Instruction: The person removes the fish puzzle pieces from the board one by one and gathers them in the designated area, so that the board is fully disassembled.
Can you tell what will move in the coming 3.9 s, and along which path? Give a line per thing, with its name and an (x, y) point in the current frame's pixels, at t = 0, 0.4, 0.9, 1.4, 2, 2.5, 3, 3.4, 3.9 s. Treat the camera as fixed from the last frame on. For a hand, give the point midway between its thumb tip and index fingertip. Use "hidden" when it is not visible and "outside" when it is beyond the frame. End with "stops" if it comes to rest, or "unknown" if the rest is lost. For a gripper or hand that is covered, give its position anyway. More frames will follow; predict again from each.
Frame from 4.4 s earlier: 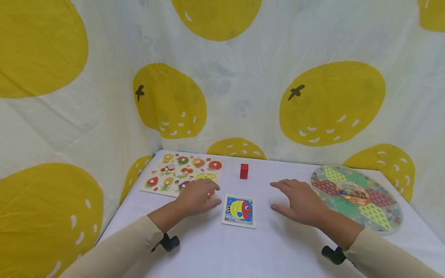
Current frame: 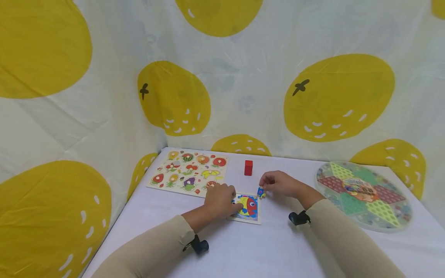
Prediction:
right hand: (266, 189) (271, 191) (270, 193) (258, 194) (248, 200) stops

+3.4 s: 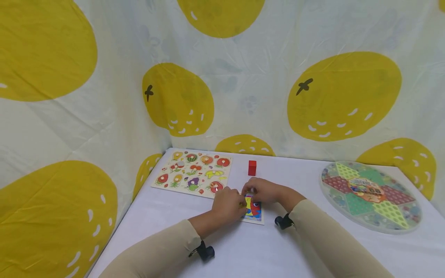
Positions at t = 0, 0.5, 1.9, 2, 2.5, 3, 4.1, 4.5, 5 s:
yellow, blue and red edge puzzle piece: (248, 199) (248, 199) (280, 195) (281, 196) (283, 197) (283, 198) hidden hidden hidden
left hand: (251, 209) (252, 210) (251, 210) (251, 210) (251, 210) (251, 210) (260, 212) stops
right hand: (251, 201) (251, 200) (282, 192) (283, 192) (286, 195) (286, 195) (265, 196) (259, 200) (259, 201)

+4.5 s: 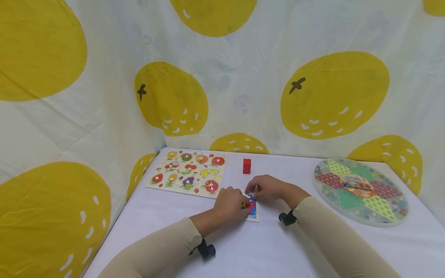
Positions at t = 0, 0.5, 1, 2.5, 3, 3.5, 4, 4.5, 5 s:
blue and red corner puzzle piece: (252, 198) (251, 198) (251, 198) (260, 194) (276, 191) (291, 193) stops
right hand: (254, 198) (253, 199) (254, 200) (260, 190) (277, 188) (293, 190) (294, 191) (291, 188) (288, 184)

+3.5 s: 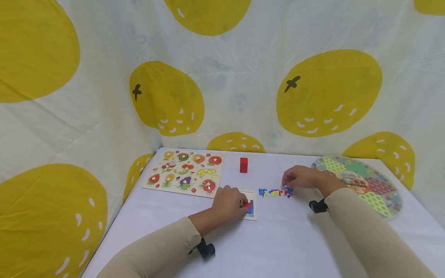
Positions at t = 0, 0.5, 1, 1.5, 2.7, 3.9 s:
left hand: (253, 209) (253, 209) (253, 209) (252, 212) (234, 220) (233, 221)
right hand: (289, 188) (290, 189) (288, 186) (284, 182) (243, 198) (235, 203)

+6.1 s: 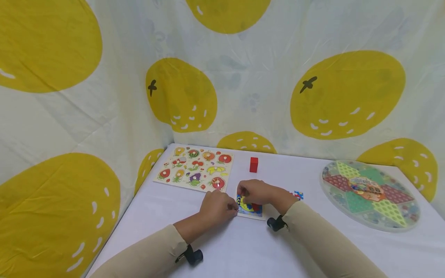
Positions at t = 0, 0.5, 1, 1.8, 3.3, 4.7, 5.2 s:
fish tail puzzle piece with black stripes: (241, 201) (242, 199) (247, 196) (271, 202) (274, 206) stops
left hand: (243, 213) (243, 213) (243, 212) (242, 213) (249, 214) stops
right hand: (245, 201) (247, 199) (253, 195) (275, 199) (265, 199) (252, 203) (252, 203)

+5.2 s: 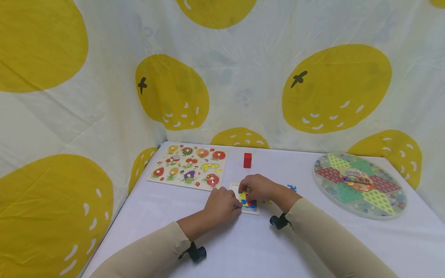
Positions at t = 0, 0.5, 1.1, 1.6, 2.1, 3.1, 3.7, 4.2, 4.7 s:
yellow fish body puzzle piece: (243, 198) (243, 198) (244, 196) (248, 192) (266, 194) (281, 197) (281, 199) stops
right hand: (247, 199) (247, 199) (247, 198) (251, 193) (269, 192) (284, 195) (283, 194) (278, 191) (260, 195)

